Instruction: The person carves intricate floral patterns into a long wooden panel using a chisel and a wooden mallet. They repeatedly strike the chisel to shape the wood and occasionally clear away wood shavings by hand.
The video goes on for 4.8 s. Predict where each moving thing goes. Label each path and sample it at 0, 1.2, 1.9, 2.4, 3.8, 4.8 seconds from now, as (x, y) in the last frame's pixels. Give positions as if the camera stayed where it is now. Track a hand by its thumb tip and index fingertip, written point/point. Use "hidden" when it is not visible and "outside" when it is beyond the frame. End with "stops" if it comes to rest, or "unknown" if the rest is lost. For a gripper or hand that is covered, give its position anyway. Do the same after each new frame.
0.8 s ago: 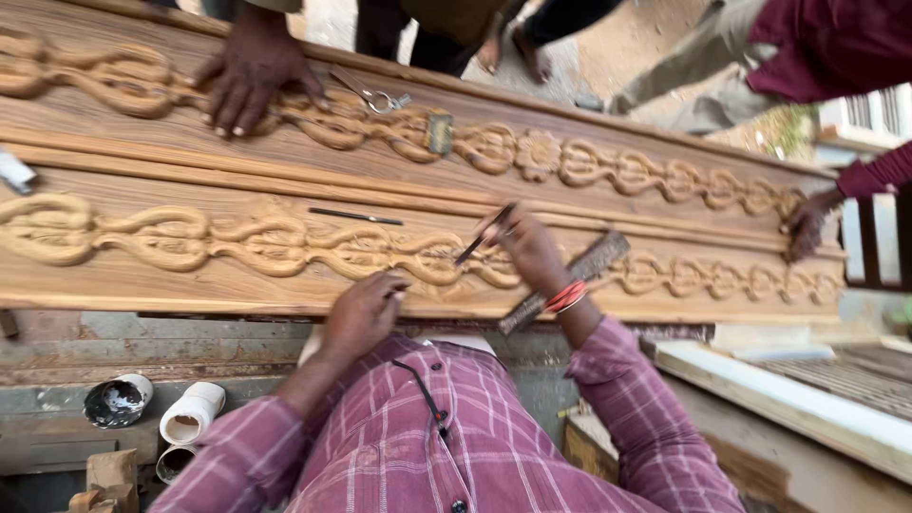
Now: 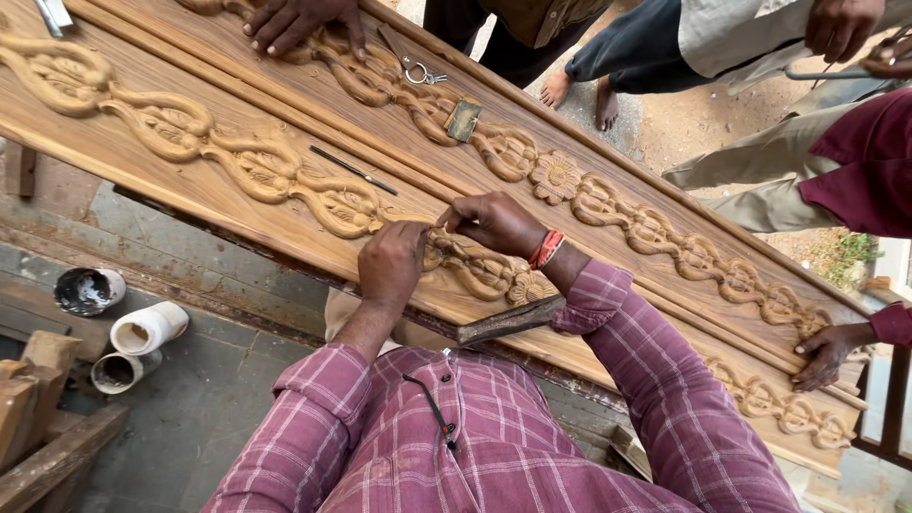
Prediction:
short metal carving chisel: (442, 225) hidden (553, 250) (553, 250) (553, 250) hidden
left hand: (425, 228)/(419, 226) (443, 267)/(443, 259) (464, 287)/(461, 274) (486, 314)/(487, 304) (466, 326)/(469, 331) (438, 298)/(438, 290)
right hand: (449, 236)/(450, 231) (476, 258)/(465, 270) (479, 276)/(474, 253) (508, 286)/(506, 271) (511, 276)/(504, 267) (446, 251)/(436, 242)

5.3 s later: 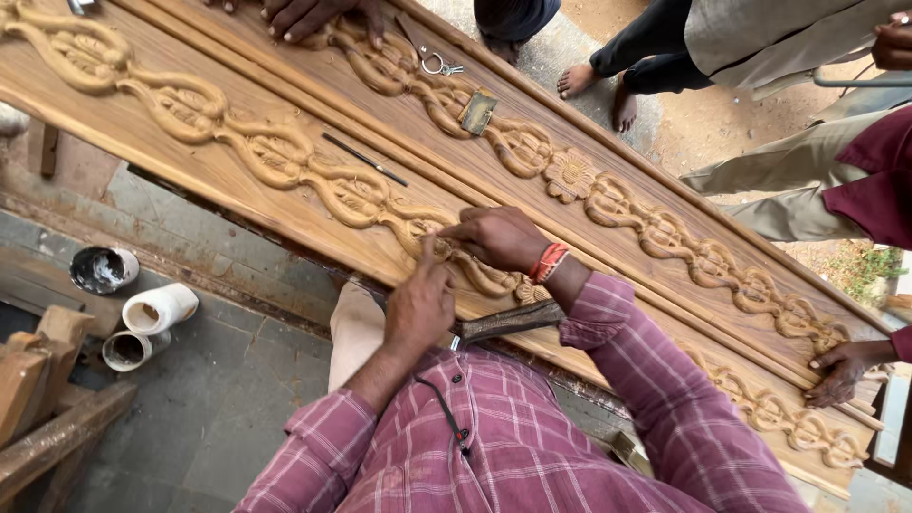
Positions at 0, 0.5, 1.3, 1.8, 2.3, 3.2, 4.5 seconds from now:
left hand: (444, 286)/(441, 281) (439, 272)/(436, 269) (438, 274)/(437, 272) (425, 247)/(424, 241) (436, 247)/(430, 239) (438, 281)/(436, 275) (306, 203)/(310, 200)
right hand: (456, 244)/(445, 232) (442, 242)/(436, 230) (439, 239)/(434, 230) (432, 216)/(425, 209) (440, 222)/(433, 214) (441, 233)/(432, 229) (355, 174)/(352, 168)

